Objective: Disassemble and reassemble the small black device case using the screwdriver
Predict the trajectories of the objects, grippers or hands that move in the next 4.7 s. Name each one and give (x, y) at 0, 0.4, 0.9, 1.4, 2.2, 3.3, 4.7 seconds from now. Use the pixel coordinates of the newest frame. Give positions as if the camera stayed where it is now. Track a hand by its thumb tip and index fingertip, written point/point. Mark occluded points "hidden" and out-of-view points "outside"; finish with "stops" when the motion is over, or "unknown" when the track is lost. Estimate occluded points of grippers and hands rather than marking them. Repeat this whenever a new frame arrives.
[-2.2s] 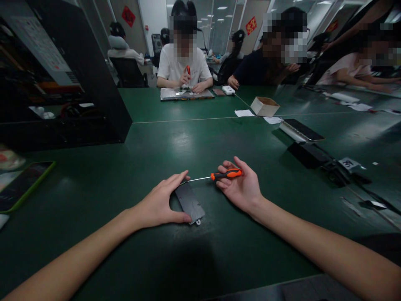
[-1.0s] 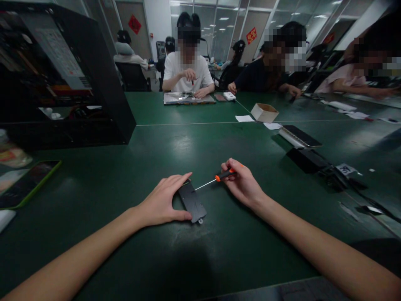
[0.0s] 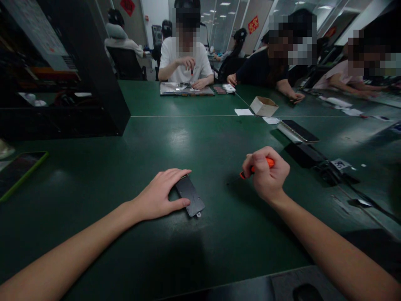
orange and black screwdriver: (246, 174) (242, 176) (236, 167) (238, 163) (244, 165) (241, 186) (230, 187)
left hand: (190, 201)/(192, 172) (190, 201)/(192, 172) (191, 215)/(185, 175) (189, 213)/(185, 176) (191, 212)/(185, 176) (194, 211)/(193, 172) (198, 213)/(191, 172)
right hand: (254, 155)/(252, 166) (248, 159)/(247, 171) (236, 144)/(237, 157) (244, 131)/(242, 146) (252, 138)/(248, 152) (247, 186)/(265, 159) (231, 181)/(242, 169)

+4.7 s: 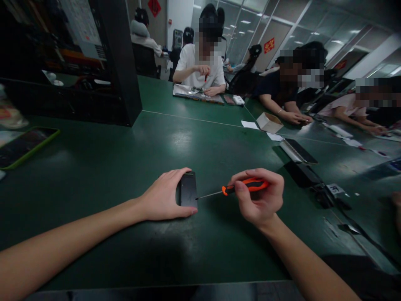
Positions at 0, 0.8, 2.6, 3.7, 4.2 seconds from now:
orange and black screwdriver: (231, 189) (206, 178) (204, 177) (198, 157) (197, 157)
left hand: (195, 211)/(193, 172) (192, 201)/(189, 172) unknown
right hand: (232, 184)/(245, 174) (204, 178)/(204, 183) (203, 180)/(179, 173) (194, 151)/(194, 148) (192, 152)/(193, 149)

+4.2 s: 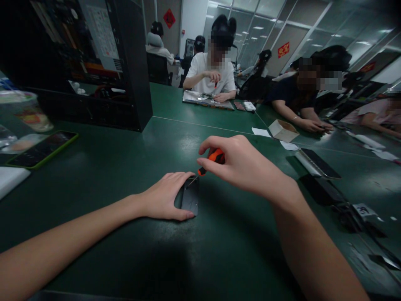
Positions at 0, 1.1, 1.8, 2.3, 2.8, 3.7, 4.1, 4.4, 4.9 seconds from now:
orange and black screwdriver: (205, 167) (196, 164) (204, 165) (201, 180) (204, 168) (196, 177) stops
right hand: (200, 162)/(201, 158) (178, 164)/(182, 157) (192, 169)/(187, 157) (198, 184)/(172, 158) (200, 170)/(184, 150) (195, 172)/(185, 177) (203, 165)/(184, 167) (203, 170)/(185, 174) (199, 168)/(195, 170)

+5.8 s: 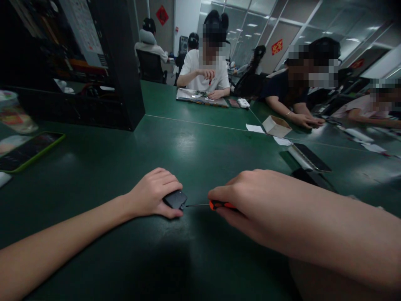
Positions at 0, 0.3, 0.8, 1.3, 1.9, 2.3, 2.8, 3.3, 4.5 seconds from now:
orange and black screwdriver: (216, 204) (211, 201) (209, 202) (210, 202) (207, 200) (208, 197) (207, 193) (200, 196) (196, 200)
left hand: (183, 215)/(179, 192) (184, 218)/(179, 193) (183, 226)/(178, 194) (184, 222)/(179, 194) (183, 215)/(180, 195) (183, 213)/(186, 199) (183, 211)/(187, 198) (185, 204)/(183, 198) (184, 205)/(183, 197)
right hand: (223, 210)/(223, 219) (217, 203)/(219, 212) (215, 205)/(217, 214) (215, 204)/(216, 214) (209, 200)/(216, 209) (210, 197)/(214, 207) (208, 195)/(209, 200) (203, 196)/(204, 203) (202, 200)/(209, 208)

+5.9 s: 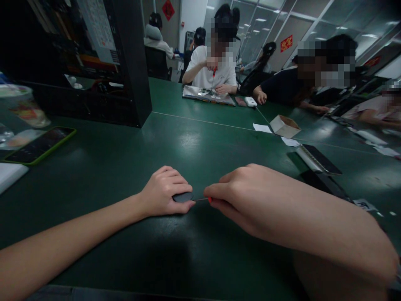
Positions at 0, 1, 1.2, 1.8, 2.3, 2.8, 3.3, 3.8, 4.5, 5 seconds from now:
orange and black screwdriver: (210, 199) (224, 212) (224, 211) (214, 203) (220, 188) (219, 190) (223, 191) (226, 190) (215, 191) (213, 193)
black device case cover: (182, 196) (181, 193) (181, 193) (186, 191) (189, 178) (191, 178) stops
black case base with green circuit board: (182, 199) (181, 197) (181, 197) (186, 196) (190, 185) stops
left hand: (193, 201)/(190, 193) (196, 218)/(188, 190) (196, 218)/(188, 190) (196, 207)/(197, 185) (190, 186)/(191, 173) (190, 186)/(192, 172) (189, 186)/(195, 172) stops
right hand: (216, 203)/(221, 213) (222, 211)/(212, 214) (222, 211)/(212, 211) (215, 207)/(209, 196) (218, 193)/(216, 189) (215, 195)/(214, 191) (220, 195)/(218, 190) (223, 196)/(221, 190) (211, 197)/(211, 193) (210, 199)/(210, 193)

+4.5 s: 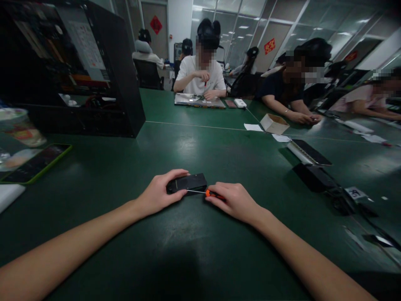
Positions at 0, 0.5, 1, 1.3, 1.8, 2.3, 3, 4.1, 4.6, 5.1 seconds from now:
orange and black screwdriver: (210, 193) (208, 196) (224, 183) (215, 178) (209, 174) stops
black case base with green circuit board: (189, 188) (188, 189) (188, 190) (188, 187) (190, 198) (191, 201) (191, 201) (188, 200) (201, 197) (338, 204)
left hand: (186, 192)/(189, 174) (185, 192)/(189, 176) (184, 188)/(186, 173) (184, 183)/(185, 173) (187, 192)/(190, 182) (185, 183)/(188, 186) (181, 179)/(182, 175) (178, 181)/(177, 182) (177, 180)/(177, 181) (176, 177)/(177, 180)
right hand: (207, 200)/(207, 196) (206, 202)/(207, 196) (220, 189)/(220, 186) (216, 179)/(216, 177) (206, 190)/(200, 182) (210, 188)/(205, 182) (209, 187)/(199, 181) (189, 214)/(186, 190) (202, 208)/(200, 186) (325, 206)/(343, 199)

